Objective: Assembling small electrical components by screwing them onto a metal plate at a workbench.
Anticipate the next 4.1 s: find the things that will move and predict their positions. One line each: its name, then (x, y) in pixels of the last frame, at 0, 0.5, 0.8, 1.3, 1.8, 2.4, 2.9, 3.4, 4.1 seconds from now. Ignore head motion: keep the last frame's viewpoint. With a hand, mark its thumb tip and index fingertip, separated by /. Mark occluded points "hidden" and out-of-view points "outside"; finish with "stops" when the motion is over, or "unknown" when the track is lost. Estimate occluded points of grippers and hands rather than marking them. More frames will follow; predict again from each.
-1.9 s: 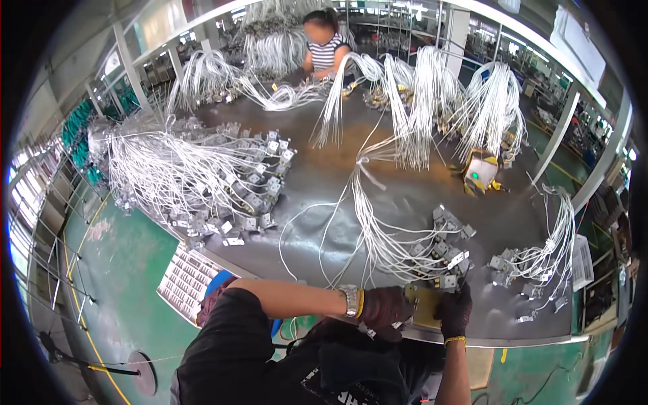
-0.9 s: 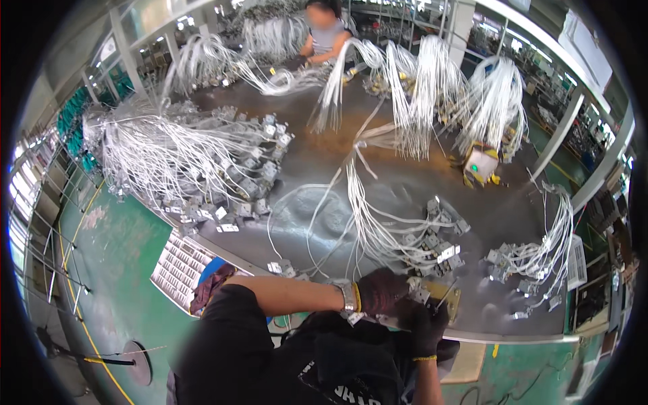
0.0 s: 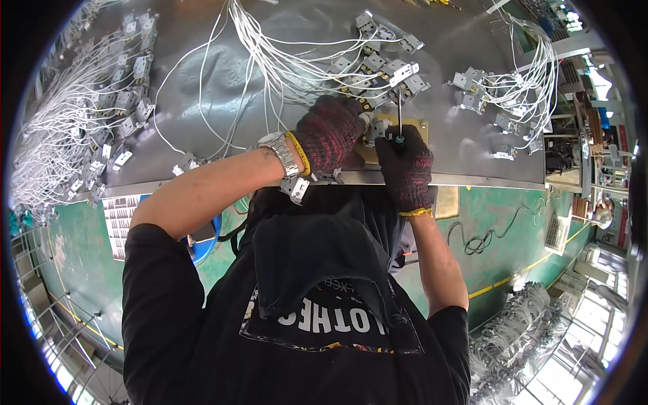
green-handled screwdriver: (400, 127) (385, 130) (379, 140) (402, 162) (401, 162) (407, 164) (432, 99) (427, 127) (397, 134)
wired socket with metal bracket: (375, 128) (368, 126) (378, 123) (381, 139) (386, 136) (383, 136) (313, 190) hidden hidden
wired socket with metal bracket: hidden hidden hidden hidden hidden hidden hidden (392, 121) (371, 131)
left hand: (355, 158)/(354, 127) (354, 157)/(353, 131) (377, 149)/(380, 125) (370, 154)/(379, 132) (375, 147)/(381, 128) (374, 153)/(380, 129) (343, 187)/(322, 171) (349, 159)/(345, 125) (353, 158)/(352, 128)
right hand: (381, 139)/(391, 135) (376, 142)/(386, 135) (376, 150)/(382, 143) (412, 194)/(410, 168) (410, 189)/(409, 167) (416, 187)/(415, 164) (415, 108)/(422, 93) (403, 137)/(406, 127) (383, 143)/(389, 136)

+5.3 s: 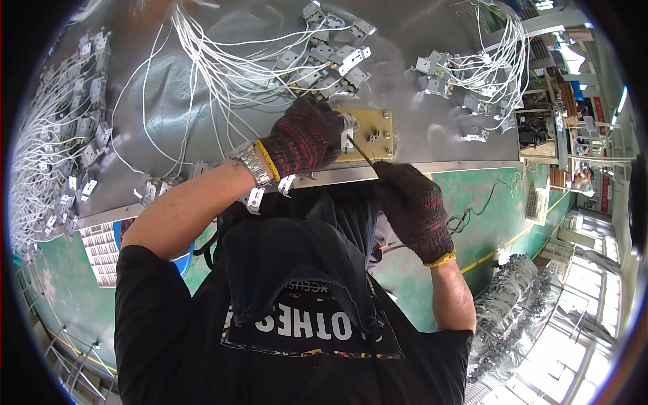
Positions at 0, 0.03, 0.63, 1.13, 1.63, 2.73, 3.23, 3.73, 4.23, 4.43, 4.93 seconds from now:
green-handled screwdriver: (371, 163) (370, 164) (367, 158) (382, 137) (372, 77) (369, 119) (355, 126) (338, 143) (376, 149) (368, 159) (366, 155)
wired socket with metal bracket: (347, 135) (347, 135) (349, 132) (334, 142) hidden hidden hidden hidden hidden hidden hidden
left hand: (332, 146)/(349, 121) (332, 146)/(349, 122) (335, 141)/(346, 126) (328, 166)/(337, 129) (315, 165)/(302, 134) (311, 163)/(314, 122) (317, 156)/(319, 121) (327, 149)/(330, 118) (334, 147)/(345, 119) stops
right hand: (384, 190)/(378, 168) (384, 190)/(378, 168) (378, 180)/(374, 164) (378, 162)/(381, 136) (355, 93)/(356, 87) (346, 138)/(355, 132) (344, 141)/(352, 132) (335, 151)/(340, 142) (380, 175)/(381, 149) (380, 185)/(377, 165) (378, 177)/(374, 158)

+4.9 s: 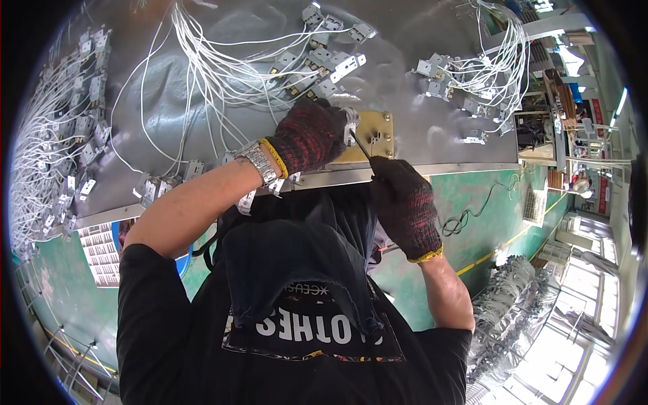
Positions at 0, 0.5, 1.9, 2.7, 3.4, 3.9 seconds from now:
green-handled screwdriver: (369, 158) (372, 160) hidden (336, 89) (371, 117) (365, 119)
wired socket with metal bracket: (349, 129) (350, 130) (249, 197) hidden hidden hidden
wired socket with metal bracket: hidden hidden hidden (321, 94) (338, 127) (335, 128)
left hand: (335, 145)/(348, 119) (337, 146)/(347, 122) (249, 217)/(244, 205) (293, 144)/(284, 110) (315, 166)/(312, 125) (315, 161)/(303, 130)
right hand: (380, 179)/(376, 161) (384, 183)/(378, 166) (330, 62)/(326, 51) (334, 102)/(340, 94) (348, 138)/(353, 132) (340, 143)/(345, 136)

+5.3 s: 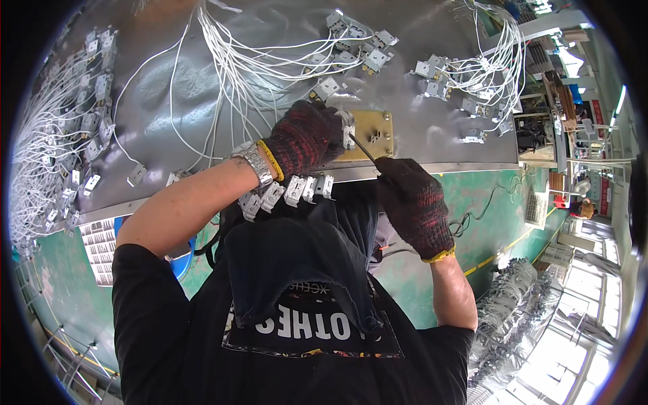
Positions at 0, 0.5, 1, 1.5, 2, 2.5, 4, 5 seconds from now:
green-handled screwdriver: (373, 160) (371, 157) (378, 150) (364, 129) (348, 107) (359, 115) (355, 138) (368, 154)
wired socket with metal bracket: hidden hidden hidden (317, 117) (320, 108) (332, 121) (341, 123) (350, 129)
left hand: (339, 146)/(340, 126) (339, 145)/(339, 126) (346, 152)/(339, 124) (314, 168)/(300, 138) (309, 168)/(295, 123) (325, 173)/(314, 134) (324, 144)/(336, 126) (338, 143)/(344, 125)
right hand: (385, 183)/(381, 161) (384, 179)/(379, 160) (382, 174)/(380, 151) (326, 105)/(332, 88) (332, 133)/(326, 124) (343, 141)/(344, 130) (343, 164)/(343, 138) (382, 177)/(377, 157)

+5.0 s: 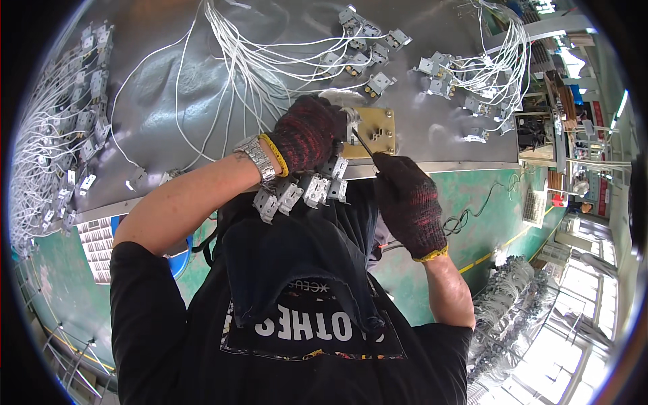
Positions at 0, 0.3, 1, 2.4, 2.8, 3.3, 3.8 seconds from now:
green-handled screwdriver: (371, 154) (371, 157) (393, 117) (380, 100) (368, 109) (374, 111) (364, 117)
wired socket with metal bracket: (351, 128) (351, 129) (333, 135) hidden hidden hidden hidden
wired socket with metal bracket: (379, 84) (379, 84) (379, 84) (345, 109) (338, 127) stops
left hand: (339, 142)/(345, 123) (339, 143)/(345, 126) (335, 157)/(340, 132) (318, 147)/(305, 127) (323, 138)/(310, 131) (328, 145)/(318, 124) (329, 146)/(319, 123)
right hand: (384, 177)/(379, 157) (384, 177)/(379, 158) (377, 136)/(384, 116) (356, 118)/(359, 109) (347, 131)/(352, 125) (351, 132)/(358, 124) (353, 131)/(359, 122)

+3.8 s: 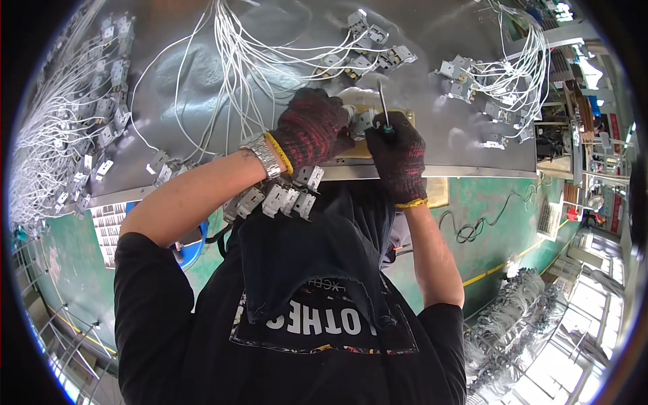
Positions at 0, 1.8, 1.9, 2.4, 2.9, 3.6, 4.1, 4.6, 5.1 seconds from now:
green-handled screwdriver: (386, 116) (391, 155) (392, 153) (393, 155) (411, 136) (388, 60) (388, 70) (387, 56) (410, 108)
left hand: (350, 144)/(340, 121) (360, 140)/(366, 121) (363, 138)/(369, 120) (357, 143)/(366, 121) (357, 157)/(359, 124) (328, 161)/(326, 124) (330, 149)/(319, 106) (325, 150)/(312, 106) (326, 155)/(326, 120)
right hand: (374, 131)/(381, 121) (404, 182)/(398, 159) (405, 177)/(400, 155) (406, 178)/(400, 157) (410, 164)/(412, 137) (370, 74)/(373, 62) (364, 86)/(362, 78) (362, 74)/(361, 63) (377, 122)/(384, 115)

